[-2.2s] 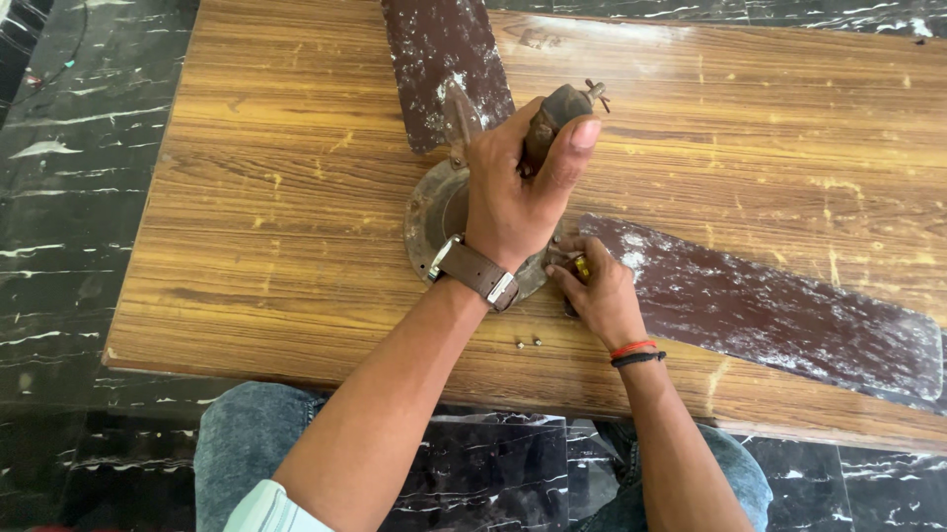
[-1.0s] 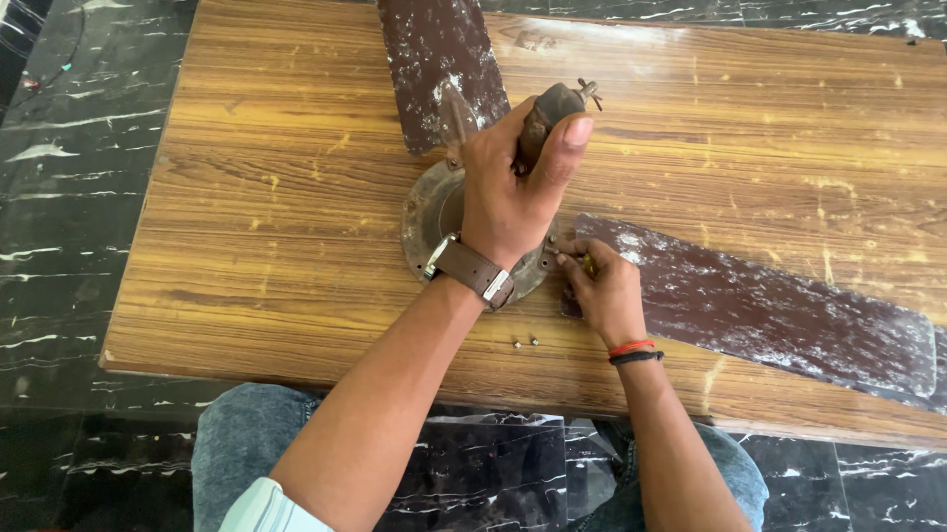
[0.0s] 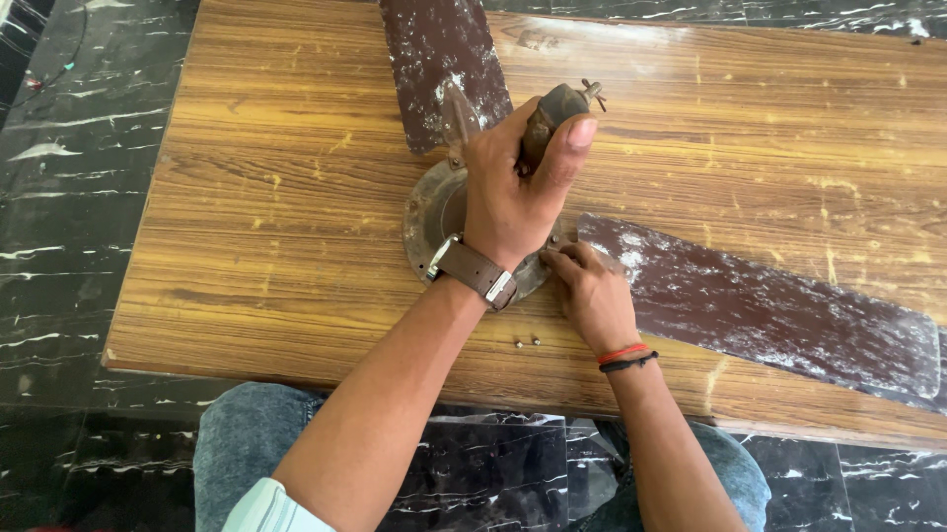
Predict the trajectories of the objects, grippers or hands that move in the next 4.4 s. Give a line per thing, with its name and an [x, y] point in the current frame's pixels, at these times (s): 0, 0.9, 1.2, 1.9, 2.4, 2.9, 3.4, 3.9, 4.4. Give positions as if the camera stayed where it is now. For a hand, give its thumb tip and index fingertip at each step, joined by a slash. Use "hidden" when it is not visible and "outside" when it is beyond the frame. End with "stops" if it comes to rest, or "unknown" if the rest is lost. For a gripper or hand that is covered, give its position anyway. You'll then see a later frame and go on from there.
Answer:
brown ceiling fan: [479, 222] [481, 219] [481, 218] [477, 217] [478, 218] [477, 220] [494, 204] stops
small yellow screwdriver: hidden hidden hidden hidden hidden [600, 321] [584, 366] [546, 438] [539, 416]
left hand: [579, 144]/[577, 145] [587, 131]/[584, 135] [588, 136]/[583, 138] [580, 135]/[578, 141] [578, 136]/[574, 142] [548, 150]/[549, 140] [470, 384]/[467, 351] [471, 387]/[478, 369] [472, 374]/[476, 360]
right hand: [555, 274]/[547, 255] [556, 270]/[551, 257] [558, 269]/[554, 253] [559, 271]/[549, 256] [556, 270]/[551, 260] [571, 254]/[567, 246] [547, 324]/[548, 310] [504, 379]/[498, 374] [498, 367]/[496, 361]

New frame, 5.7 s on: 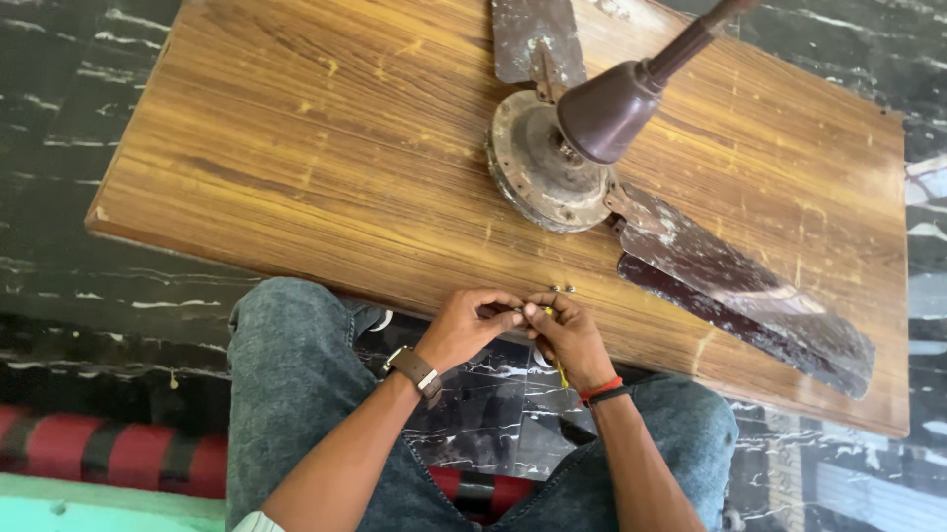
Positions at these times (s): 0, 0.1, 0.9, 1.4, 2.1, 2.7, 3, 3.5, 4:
brown ceiling fan: [565, 151] [565, 151] [565, 151] [565, 151] [565, 151] [558, 169] [551, 173] [557, 171] [557, 167]
small yellow screwdriver: [559, 364] [558, 364] [587, 336] [616, 282] [603, 335] [598, 304] [606, 293] [656, 219] [649, 176]
small metal screw: [522, 310] [518, 309] [498, 300] [508, 293] stops
left hand: [520, 319]/[521, 309] [517, 318]/[519, 306] [518, 304]/[516, 292] [532, 298]/[529, 285] [774, 14]/outside outside [782, 17]/[708, 32] [804, 37]/[729, 65] [807, 56]/[747, 75]
right hand: [530, 308]/[527, 303] [527, 307]/[524, 304] [592, 277]/[577, 257] [607, 273]/[599, 258] [623, 273]/[611, 258] [620, 272]/[625, 255] [625, 265]/[625, 258] [679, 218]/[681, 215] [664, 168]/[671, 166]

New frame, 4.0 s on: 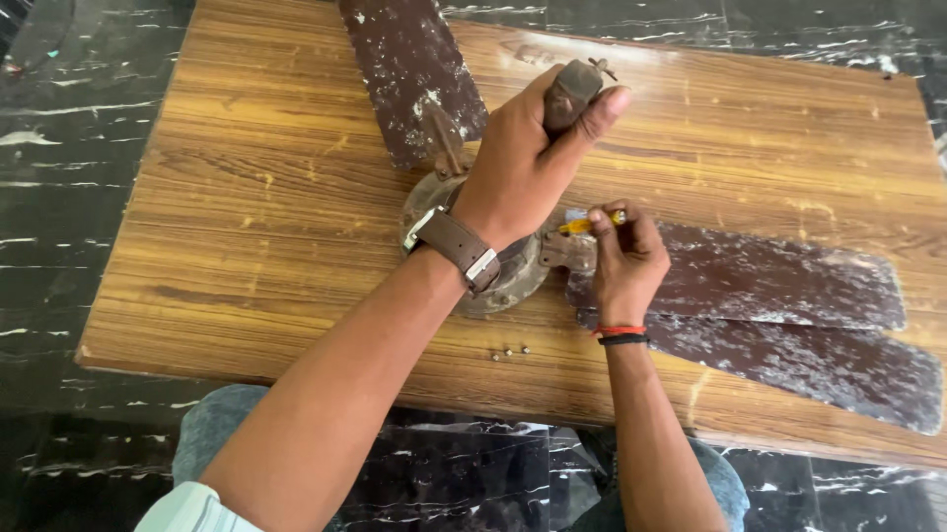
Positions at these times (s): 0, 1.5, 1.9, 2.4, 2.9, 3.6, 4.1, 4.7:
left hand: [615, 113]/[597, 127] [616, 128]/[601, 133] [608, 122]/[575, 146] [610, 121]/[572, 148] [609, 122]/[580, 145] [607, 123]/[587, 142] [604, 121]/[570, 151] [609, 138]/[578, 155]
right hand: [594, 214]/[604, 209] [563, 227]/[569, 204] [573, 227]/[590, 190] [584, 223]/[588, 203] [606, 220]/[599, 198] [614, 212]/[601, 204] [618, 214]/[612, 209] [604, 220]/[609, 199]

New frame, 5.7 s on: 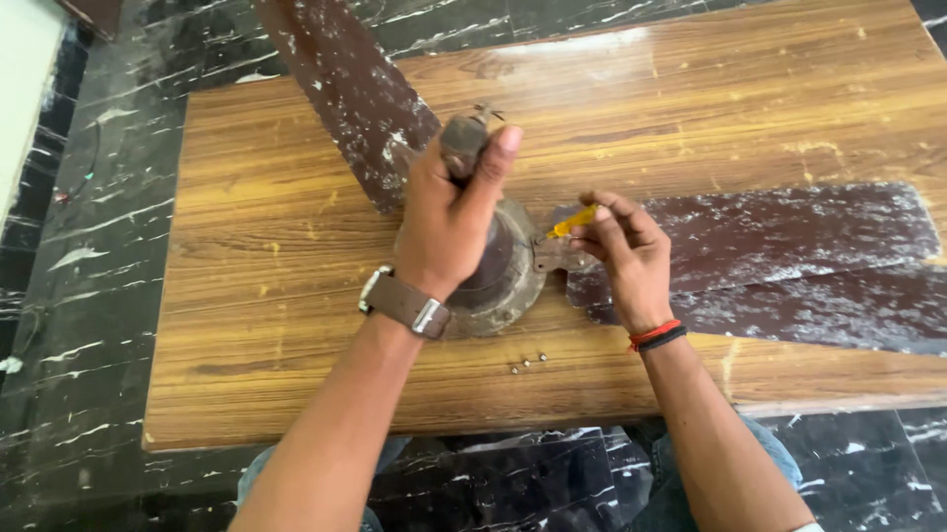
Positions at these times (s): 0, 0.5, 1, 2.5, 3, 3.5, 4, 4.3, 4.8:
brown ceiling fan: [473, 259] [477, 255] [465, 249] [451, 253] stops
left hand: [509, 144]/[495, 176] [554, 175]/[525, 202] [582, 199]/[554, 215] [594, 193]/[567, 197] [594, 193]/[556, 205] [588, 189]/[555, 198] [590, 192]/[557, 200] [590, 190]/[553, 202] [589, 192]/[550, 206]
right hand: [602, 213]/[594, 193] [588, 223]/[574, 205] [582, 225]/[573, 203] [593, 221]/[582, 207] [581, 228]/[571, 205] [591, 220]/[573, 205] stops

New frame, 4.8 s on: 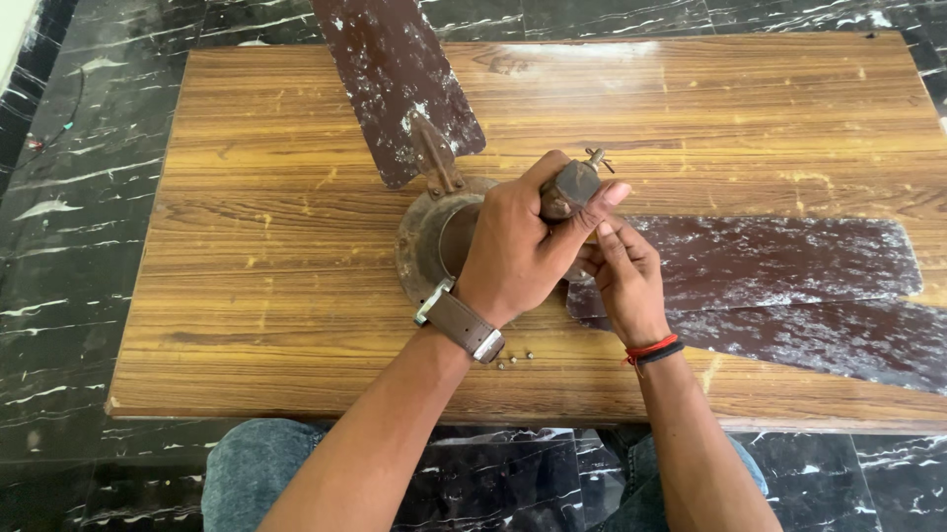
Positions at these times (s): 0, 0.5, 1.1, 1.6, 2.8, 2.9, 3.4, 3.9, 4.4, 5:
left hand: [620, 201]/[576, 212] [619, 203]/[581, 208] [617, 201]/[577, 211] [619, 202]/[576, 215] [619, 201]/[576, 214] [619, 202]/[577, 214] [619, 202]/[573, 219] [616, 205]/[574, 219] [626, 208]/[604, 206] [618, 205]/[590, 211]
right hand: [607, 232]/[589, 210] [601, 230]/[594, 211] [606, 230]/[590, 214] [609, 226]/[586, 220] [599, 230]/[590, 214] [602, 229]/[592, 213] [606, 228]/[594, 217] [566, 251]/[582, 240] [557, 257]/[563, 244] [577, 237]/[573, 252]

